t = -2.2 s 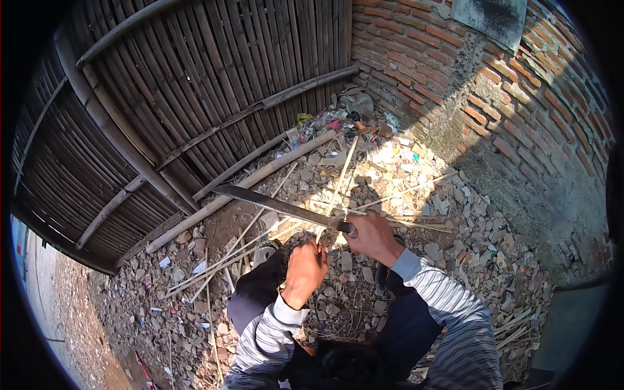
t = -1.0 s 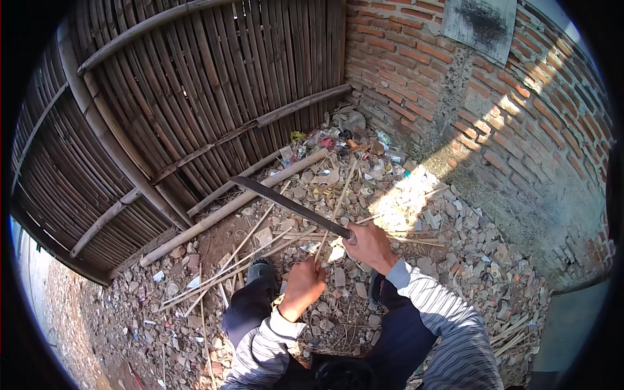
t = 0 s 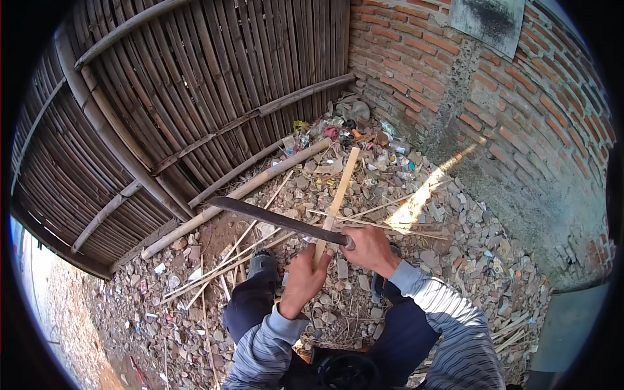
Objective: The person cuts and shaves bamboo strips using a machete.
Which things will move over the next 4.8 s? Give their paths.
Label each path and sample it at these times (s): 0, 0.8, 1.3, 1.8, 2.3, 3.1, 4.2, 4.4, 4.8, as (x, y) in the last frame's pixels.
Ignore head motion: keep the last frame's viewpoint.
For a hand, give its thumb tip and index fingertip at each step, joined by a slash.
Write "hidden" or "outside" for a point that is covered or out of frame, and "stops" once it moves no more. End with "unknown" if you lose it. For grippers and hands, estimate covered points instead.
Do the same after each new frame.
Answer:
machete: (285, 221) (289, 213) (282, 228) (329, 169) (283, 230) (272, 238) (291, 209) (300, 200) (303, 196)
flat bamboo strip: (335, 207) (335, 208) (343, 209) (348, 210) (343, 210) (338, 207) stops
left hand: (330, 252)/(320, 259) (337, 266)/(322, 266) (344, 267)/(324, 269) (340, 255)/(329, 272) (347, 271)/(325, 276) (344, 274)/(320, 271) (333, 272)/(315, 273) (330, 269)/(313, 271) (323, 267)/(316, 269)
right hand: (342, 246)/(346, 238) (346, 235)/(350, 232) (342, 240)/(349, 239) (364, 215)/(370, 210) (343, 245)/(347, 236) (343, 251)/(344, 239) (353, 233)/(354, 226) (358, 231)/(360, 224) (362, 226)/(364, 222)

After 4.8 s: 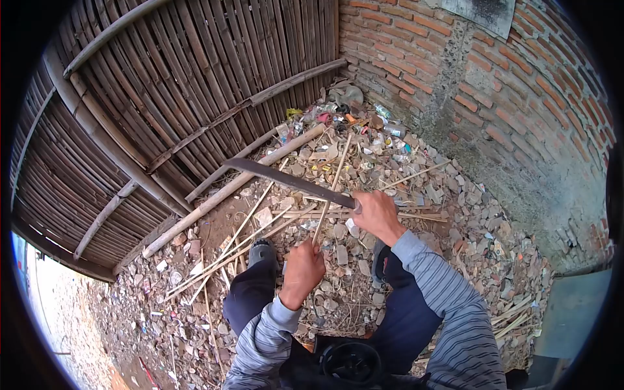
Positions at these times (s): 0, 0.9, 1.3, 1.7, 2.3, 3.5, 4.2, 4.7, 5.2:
machete: (294, 182) (275, 218) (276, 205) (294, 180) (299, 177) (307, 177) (263, 225) (270, 227) (268, 228)
left hand: (318, 253)/(312, 256) (336, 256)/(314, 259) (336, 256)/(314, 258) (334, 257)/(314, 260) (329, 253)/(312, 258) (323, 242)/(315, 246) (312, 242)/(305, 243) stops
right hand: (356, 210)/(358, 205) (343, 233)/(342, 223) (341, 227)/(342, 220) (351, 213)/(354, 204) (358, 209)/(358, 201) (359, 213)/(362, 209) (338, 238)/(342, 230) (344, 240)/(343, 230) (345, 239)/(346, 231)

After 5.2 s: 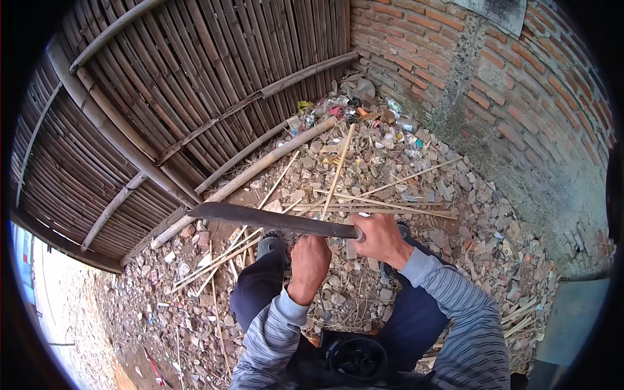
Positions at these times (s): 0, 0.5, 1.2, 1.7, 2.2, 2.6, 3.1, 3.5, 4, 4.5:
machete: (278, 221) (286, 212) (298, 195) (329, 159) (301, 189) (292, 217) (295, 211) (313, 180) (296, 191) (293, 194)
flat bamboo strip: (333, 185) (339, 182) (342, 183) (337, 185) (338, 189) (340, 191) (347, 196) (346, 193) (344, 190) (341, 189)
left hand: (321, 236)/(318, 234) (325, 233)/(322, 237) (330, 233)/(326, 237) (324, 239)/(319, 240) (326, 239)/(322, 243) (327, 241)/(320, 242) (326, 247)/(323, 244) (331, 243)/(325, 246) (336, 237)/(333, 244) (331, 236)/(328, 243)
right hand: (356, 234)/(357, 225) (356, 233)/(359, 221) (362, 221)/(367, 211) (375, 201)/(380, 196) (364, 214)/(365, 209) (358, 233)/(360, 227) (358, 228)/(359, 223) (363, 215)/(367, 209) (360, 217)/(362, 211) (355, 223)/(355, 215)

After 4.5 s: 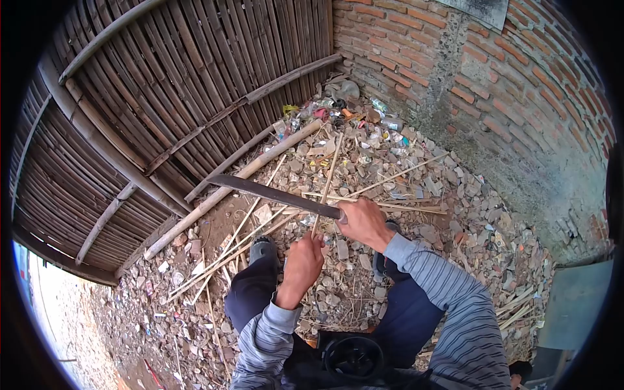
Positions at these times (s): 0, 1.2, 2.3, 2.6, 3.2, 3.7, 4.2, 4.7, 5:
machete: (280, 197) (279, 211) (302, 195) (329, 158) (284, 204) (276, 212) (277, 216) (277, 218) (309, 169)
flat bamboo strip: (327, 189) (329, 196) (331, 191) (337, 204) (335, 196) (331, 192) (328, 193) (329, 194) (334, 200)
left hand: (320, 236)/(318, 243) (321, 242)/(313, 245) (321, 242)/(314, 243) (318, 254)/(314, 252) (327, 241)/(327, 248) (321, 239)/(321, 245) (319, 242)/(312, 244) stops
right hand: (342, 222)/(343, 214) (343, 228)/(346, 223) (363, 210)/(361, 199) (375, 194)/(375, 189) (348, 221)/(350, 218) (343, 225)/(342, 219) (344, 228)/(345, 222) (344, 225)/(344, 219) (357, 203)/(361, 199)

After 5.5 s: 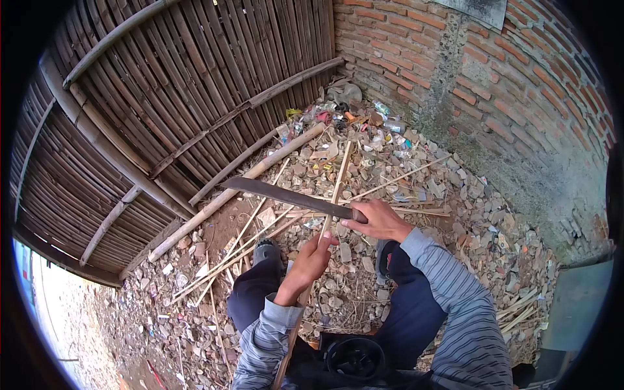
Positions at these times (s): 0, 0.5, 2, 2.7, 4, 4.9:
machete: (294, 199) (299, 178) (310, 164) (306, 175) (301, 198) (310, 187)
flat bamboo strip: (327, 224) (320, 227) (323, 227) (324, 231) (330, 237) (329, 240)
left hand: (327, 233)/(333, 244) (324, 238)/(329, 254) (321, 248)/(322, 259) (323, 251)/(325, 260) (329, 255)/(330, 263) (326, 260)/(327, 265)
right hand: (343, 224)/(361, 220) (344, 208)/(357, 208) (352, 193)/(360, 195) (352, 200)/(363, 200) (350, 217)/(360, 212) (354, 212)/(364, 206)

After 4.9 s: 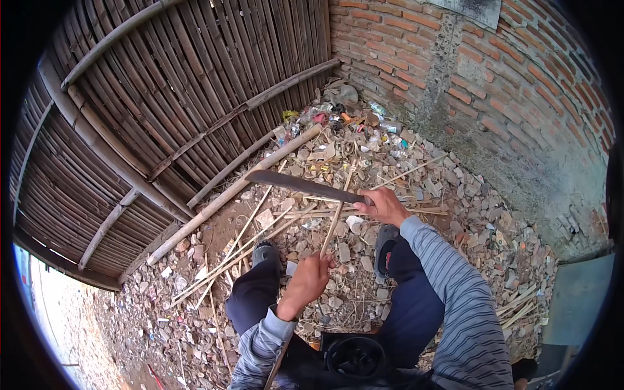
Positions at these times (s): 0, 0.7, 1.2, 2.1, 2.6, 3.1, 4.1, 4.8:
machete: (309, 187) (360, 132) (408, 135) (380, 111) (282, 206) (276, 212) (278, 201) (279, 203)
flat bamboo strip: (329, 239) (337, 244) (340, 245) (337, 215) (321, 201) stops
left hand: (326, 259)/(328, 264) (341, 255)/(342, 262) (338, 257)/(336, 274) (333, 243)/(323, 247) (316, 234)/(307, 235) (319, 236)/(308, 241) stops
right hand: (353, 211)/(363, 205) (378, 174)/(380, 191) (390, 168)/(390, 174) (376, 170)/(374, 172) (344, 225)/(340, 214) (342, 224)/(337, 219) stops

